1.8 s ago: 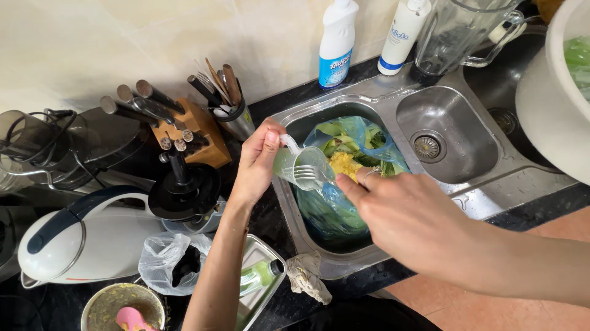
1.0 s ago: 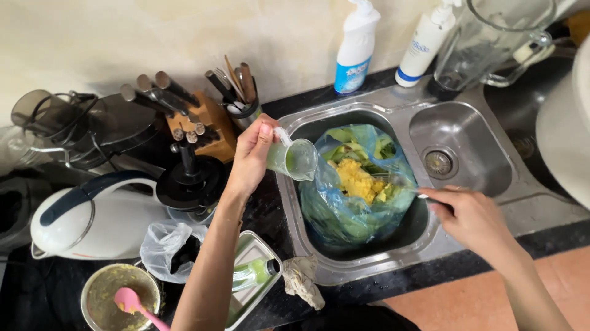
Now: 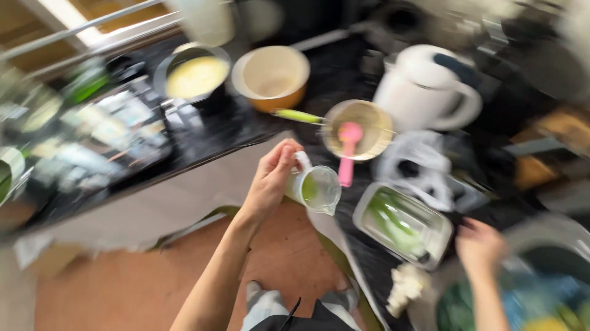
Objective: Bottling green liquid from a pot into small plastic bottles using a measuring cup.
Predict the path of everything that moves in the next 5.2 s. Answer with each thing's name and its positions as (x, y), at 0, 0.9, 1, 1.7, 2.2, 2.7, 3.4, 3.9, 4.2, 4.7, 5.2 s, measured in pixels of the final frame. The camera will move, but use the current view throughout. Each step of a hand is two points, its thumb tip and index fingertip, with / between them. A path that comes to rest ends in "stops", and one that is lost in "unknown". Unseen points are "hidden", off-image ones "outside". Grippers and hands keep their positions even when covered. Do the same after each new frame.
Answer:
small clear measuring cup: (313, 187) outside outside outside outside outside outside outside outside outside outside
left hand: (291, 147)/(304, 158) outside outside outside outside outside outside outside outside outside outside
right hand: (465, 229)/(468, 222) outside outside (53, 210)/(50, 206) (15, 192)/(16, 188) outside outside outside (41, 183)/(48, 182) (47, 194)/(53, 188) (43, 193)/(50, 185)

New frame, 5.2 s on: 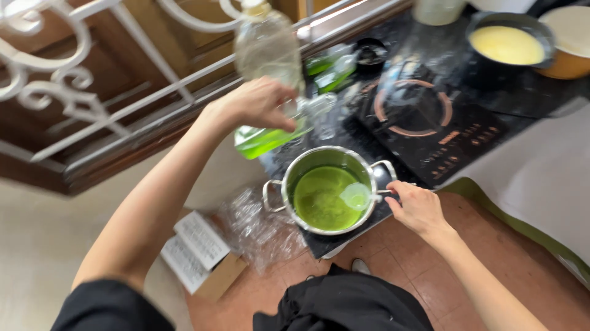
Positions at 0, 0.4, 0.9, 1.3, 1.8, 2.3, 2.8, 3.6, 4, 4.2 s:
small clear measuring cup: (357, 196) (308, 224) stops
small plastic bottle of green liquid: (277, 131) (352, 144) (553, 125) outside outside outside outside outside outside outside
left hand: (289, 127)/(288, 108) (360, 150)/(370, 116) (560, 136)/(574, 101) outside outside outside outside outside outside outside
right hand: (388, 200)/(391, 191) (490, 207)/(495, 203) outside outside outside outside outside outside outside outside

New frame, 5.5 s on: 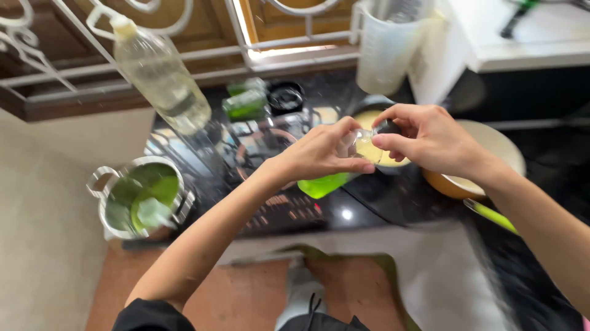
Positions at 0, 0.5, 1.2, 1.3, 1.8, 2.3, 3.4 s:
small plastic bottle of green liquid: (334, 170) (255, 141) (255, 147) (255, 147) (257, 143) (253, 147) (249, 143)
black bottle cap: (384, 131) (276, 128) (277, 136) (277, 136) (274, 133) (270, 133) (266, 130)
small plastic bottle of green liquid: (245, 107) (245, 107) (245, 107) (245, 107) (239, 111) stops
small plastic bottle of green liquid: (246, 90) (246, 90) (246, 90) (246, 90) (246, 90) (245, 106) (233, 84)
small round black dish: (286, 97) (286, 97) (286, 97) (286, 97) (286, 97) (286, 97) (267, 112)
left hand: (369, 173)/(360, 136) (257, 140)/(252, 122) (258, 148)/(251, 131) (259, 148)/(250, 131) (260, 147)/(248, 117) (260, 151)/(244, 119) (240, 116)/(217, 114)
right hand: (377, 140)/(373, 131) (271, 130)/(272, 122) (272, 137)/(275, 129) (272, 137)/(275, 129) (278, 143)/(279, 139) (279, 122)/(279, 114) (271, 110)/(270, 104)

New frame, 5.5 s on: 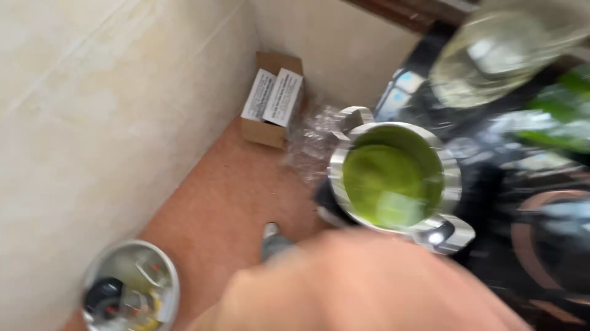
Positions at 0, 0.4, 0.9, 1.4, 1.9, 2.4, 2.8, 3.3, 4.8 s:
small clear measuring cup: (398, 208) (398, 208) (398, 208) (398, 208) (398, 208) (398, 208) (398, 208) (398, 208) (389, 89)
two-handled steel pot: (395, 178) (395, 178) (395, 178) (395, 178) (395, 178) (395, 178) (395, 178) (395, 178) (379, 60)
large clear plastic bag of empty bottles: (313, 143) (313, 143) (313, 143) (310, 99) (317, 83) (288, 55) (279, 33) stops
empty clear plastic bottle: hidden hidden hidden hidden hidden (276, 55) (234, 70) outside outside
empty clear plastic bottle: hidden hidden hidden hidden hidden (267, 20) (309, 1) outside outside
left hand: (435, 241)/(454, 191) (254, 191)/(241, 186) (190, 128)/(185, 124) (209, 130)/(209, 126) (274, 107)/(276, 105) (262, 66)/(266, 77) (222, 46)/(244, 54) outside (335, 21)/(332, 36)
right hand: (356, 272)/(353, 259) (272, 168)/(274, 162) (288, 108)/(289, 107) (291, 112)/(296, 104) (288, 117)/(295, 100) (263, 62)/(292, 41) (232, 96)/(230, 81) (424, 44)/(478, 22) (404, 90)/(409, 85)

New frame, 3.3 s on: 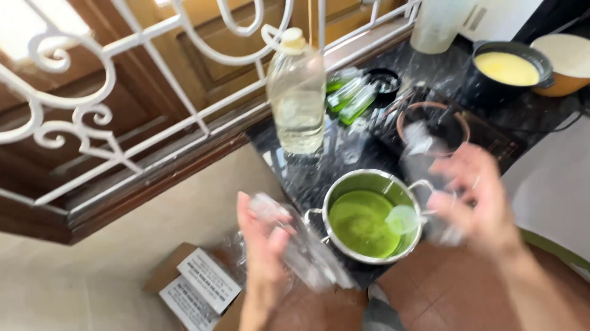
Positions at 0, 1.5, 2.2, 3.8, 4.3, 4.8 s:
small clear measuring cup: (402, 220) (394, 218) (409, 189) (420, 162) hidden hidden
two-handled steel pot: (372, 216) (367, 208) (361, 210) (413, 206) hidden hidden
empty clear plastic bottle: (293, 241) (301, 148) (301, 148) hidden hidden hidden
empty clear plastic bottle: (433, 182) (318, 119) (318, 119) hidden hidden hidden
left hand: (289, 231)/(246, 194) (294, 214)/(305, 228) (291, 212)/(303, 231) unknown
right hand: (433, 202)/(452, 154) (417, 220)/(414, 211) (430, 182)/(430, 179) (476, 195)/(479, 191) outside unknown

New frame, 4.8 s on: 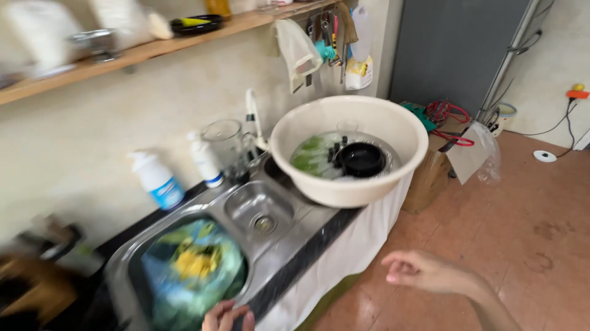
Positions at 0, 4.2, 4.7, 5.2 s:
right hand: (388, 277)/(382, 265) outside (219, 261)/(230, 247) (306, 131)/(308, 129)

